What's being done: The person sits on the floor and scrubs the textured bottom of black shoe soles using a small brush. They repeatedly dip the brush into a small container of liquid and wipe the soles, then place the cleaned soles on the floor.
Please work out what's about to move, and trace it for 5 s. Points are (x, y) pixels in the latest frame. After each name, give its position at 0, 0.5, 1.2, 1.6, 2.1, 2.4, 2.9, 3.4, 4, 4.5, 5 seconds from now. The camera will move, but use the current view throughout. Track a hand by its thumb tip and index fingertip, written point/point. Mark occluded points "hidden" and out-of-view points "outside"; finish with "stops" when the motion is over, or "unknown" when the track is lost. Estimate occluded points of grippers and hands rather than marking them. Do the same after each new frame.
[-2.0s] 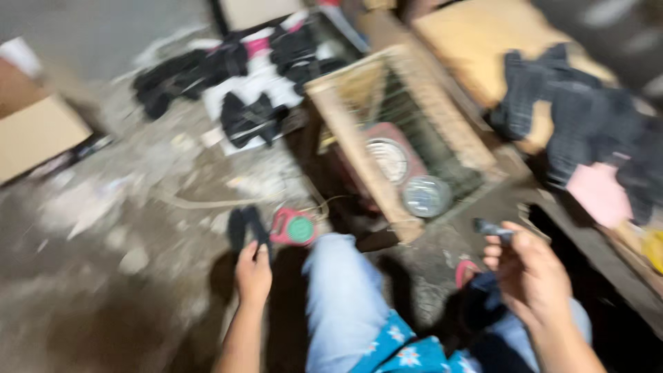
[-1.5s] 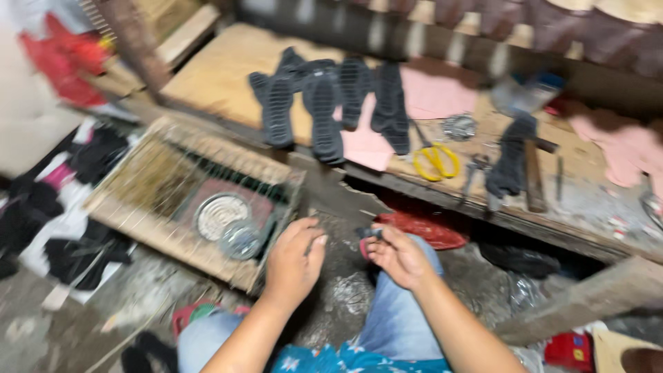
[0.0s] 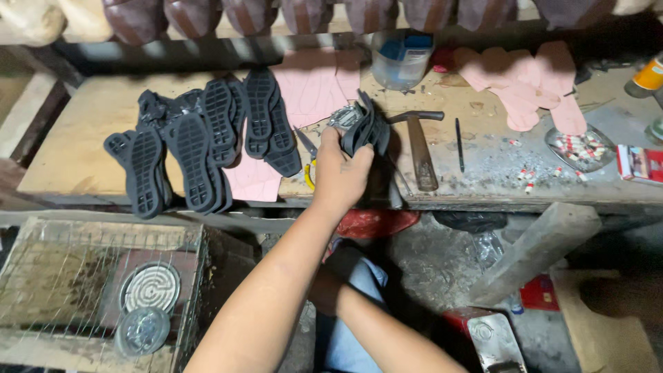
small dark brush: hidden (284, 278) (267, 281) (254, 290) (218, 305) (129, 343) (128, 341) (119, 344) outside outside outside
black rubber shoe sole: (363, 128) (224, 212) outside (20, 362) (41, 353) outside outside outside outside outside outside
black rubber shoe sole: (371, 133) (227, 222) outside (32, 362) (52, 354) hidden hidden hidden hidden hidden hidden
left hand: (367, 147)/(348, 137) (222, 221)/(219, 201) outside outside/(28, 371) outside outside outside outside outside outside outside
right hand: (279, 280)/(272, 268) (291, 264)/(282, 266) (277, 267)/(269, 269) (262, 277)/(256, 278) (229, 296)/(225, 292) (139, 339)/(137, 329) (132, 336)/(127, 328) (126, 339)/(122, 330) (119, 365)/(109, 358) outside/(116, 367) outside

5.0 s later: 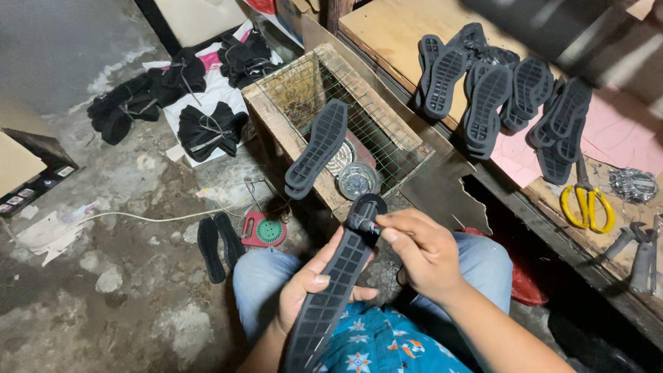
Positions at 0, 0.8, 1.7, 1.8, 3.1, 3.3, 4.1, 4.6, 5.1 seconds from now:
small dark brush: (367, 225) (383, 229) (382, 240) (382, 245) (368, 266) (368, 270) (370, 254) (367, 254) (373, 235)
black rubber shoe sole: (333, 285) (333, 277) (344, 239) (348, 233) (368, 195) (370, 199) (384, 213) (376, 228) (363, 246)
left hand: (324, 277)/(351, 225) (320, 269)/(347, 215) (317, 234)/(362, 189) (323, 231)/(366, 187) (343, 182)/(370, 140) (353, 181)/(376, 149) (361, 204)/(392, 165) (327, 195)/(394, 183) (311, 214)/(379, 195)
right hand: (393, 231)/(385, 220) (403, 241)/(394, 232) (416, 260)/(406, 251) (416, 255)/(406, 246) (402, 281)/(393, 269) (399, 287)/(386, 274) (394, 282)/(381, 268) (391, 276)/(378, 258) (396, 263)/(384, 247)

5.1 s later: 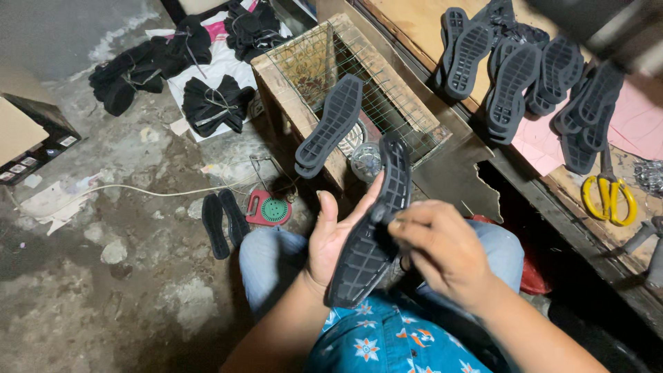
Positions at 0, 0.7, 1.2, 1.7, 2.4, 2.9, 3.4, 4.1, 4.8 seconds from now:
small dark brush: (384, 214) (374, 214) (367, 213) (344, 218) (341, 215) (344, 253) (368, 232) (402, 197) (385, 228)
black rubber shoe sole: (373, 226) (344, 249) (336, 252) (335, 238) (356, 197) (355, 184) (337, 172) (346, 198) (344, 236)
left hand: (320, 189)/(392, 174) (303, 225)/(367, 200) (303, 228)/(353, 201) (287, 210)/(349, 188) (308, 172)/(363, 149) (302, 152)/(347, 123) (274, 151)/(325, 110) (272, 174)/(350, 142) (326, 215)/(364, 176)
right hand: (407, 246)/(396, 227) (398, 239)/(386, 219) (386, 235)/(371, 216) (366, 245)/(354, 229) (360, 240)/(356, 227) (370, 280)/(354, 261) (388, 269)/(375, 247) (432, 224)/(426, 211) (422, 234)/(414, 223)

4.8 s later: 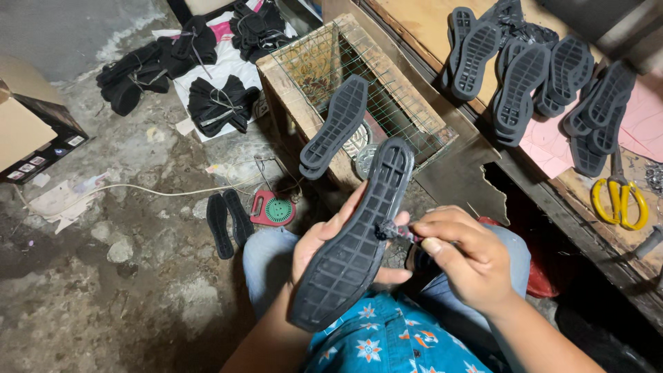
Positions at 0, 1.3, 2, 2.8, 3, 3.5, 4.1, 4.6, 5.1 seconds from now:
small dark brush: (397, 232) (395, 222) (417, 197) (395, 220) (384, 244) (386, 256) (428, 190) (379, 257) (384, 255)
black rubber shoe sole: (355, 240) (349, 269) (350, 261) (373, 212) (379, 193) (386, 193) (404, 204) (397, 182) (385, 180)
left hand: (338, 219)/(375, 180) (330, 256)/(374, 215) (327, 258)/(376, 213) (344, 192)/(391, 160) (348, 171)/(388, 138) (348, 170)/(399, 140) (366, 171)/(419, 156) (355, 150)/(404, 127) (349, 145)/(378, 123)
right hand: (435, 239)/(426, 228) (422, 243)/(417, 226) (444, 221)/(437, 209) (407, 240)/(401, 228) (403, 261)/(398, 247) (423, 261)/(418, 246) (437, 215)/(433, 206) (407, 266)/(403, 252) (409, 284)/(399, 263)

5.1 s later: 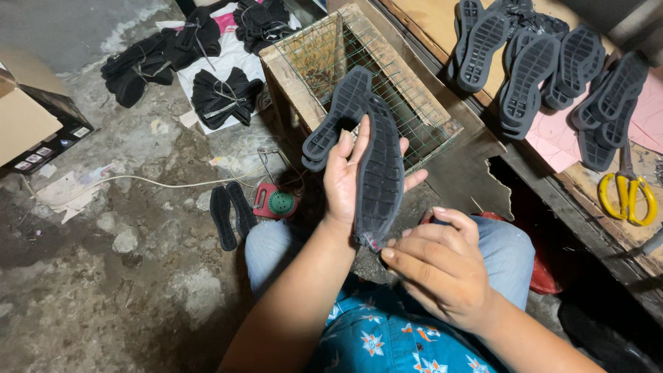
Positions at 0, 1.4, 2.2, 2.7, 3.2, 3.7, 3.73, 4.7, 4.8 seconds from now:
small dark brush: (374, 245) (399, 241) (437, 202) (434, 194) (440, 187) (430, 193) (425, 196) (403, 202) (380, 235)
black rubber shoe sole: (379, 171) (378, 171) (370, 228) (359, 240) (356, 247) (362, 249) (362, 250) (387, 221) (389, 214)
left hand: (342, 135)/(373, 113) (312, 146)/(379, 114) (318, 188)/(384, 169) (343, 226)/(378, 179) (344, 231)/(386, 192) (351, 235)/(393, 198) (352, 234)/(393, 198) (359, 183)/(406, 167) (362, 176)/(406, 161)
right hand: (398, 274)/(388, 253) (439, 246)/(429, 232) (463, 215)/(453, 204) (464, 200)/(455, 191) (476, 190)/(468, 178) (459, 197)/(448, 185) (460, 194)/(450, 183) (419, 224)/(415, 210) (402, 249)/(397, 232)

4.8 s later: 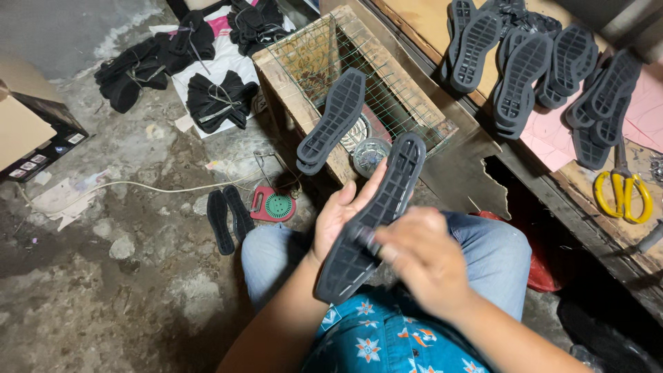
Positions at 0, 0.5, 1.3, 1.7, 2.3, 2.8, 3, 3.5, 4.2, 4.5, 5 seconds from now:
small dark brush: (367, 238) (401, 199) (416, 199) (436, 190) (422, 200) (403, 212) (405, 209) (405, 212) (394, 162) (378, 156) (386, 148)
black rubber shoe sole: (372, 219) (361, 219) (226, 235) (177, 250) (199, 265) (188, 248) (179, 233) (195, 235) stops
black rubber shoe sole: (333, 119) (333, 119) (333, 119) (333, 119) (333, 119) (333, 119) (333, 119) (333, 119) (331, 112) (301, 266) (324, 253)
left hand: (348, 180)/(393, 164) (321, 183)/(370, 163) (150, 218)/(201, 191) (151, 242)/(150, 238) (176, 262)/(173, 255) (159, 235)/(140, 225) (172, 245)/(147, 238) (266, 192)/(260, 180) (325, 143)/(297, 109) (253, 202)/(287, 197) (314, 225)/(335, 190)
right hand: (389, 252)/(383, 236) (412, 217)/(405, 209) (442, 202)/(435, 194) (464, 198)/(455, 195) (434, 191)/(430, 188) (399, 196)/(404, 201) (408, 191)/(410, 189) (430, 215)/(420, 207) (414, 169)/(409, 162) (383, 159)/(384, 153) (399, 151)/(397, 144)

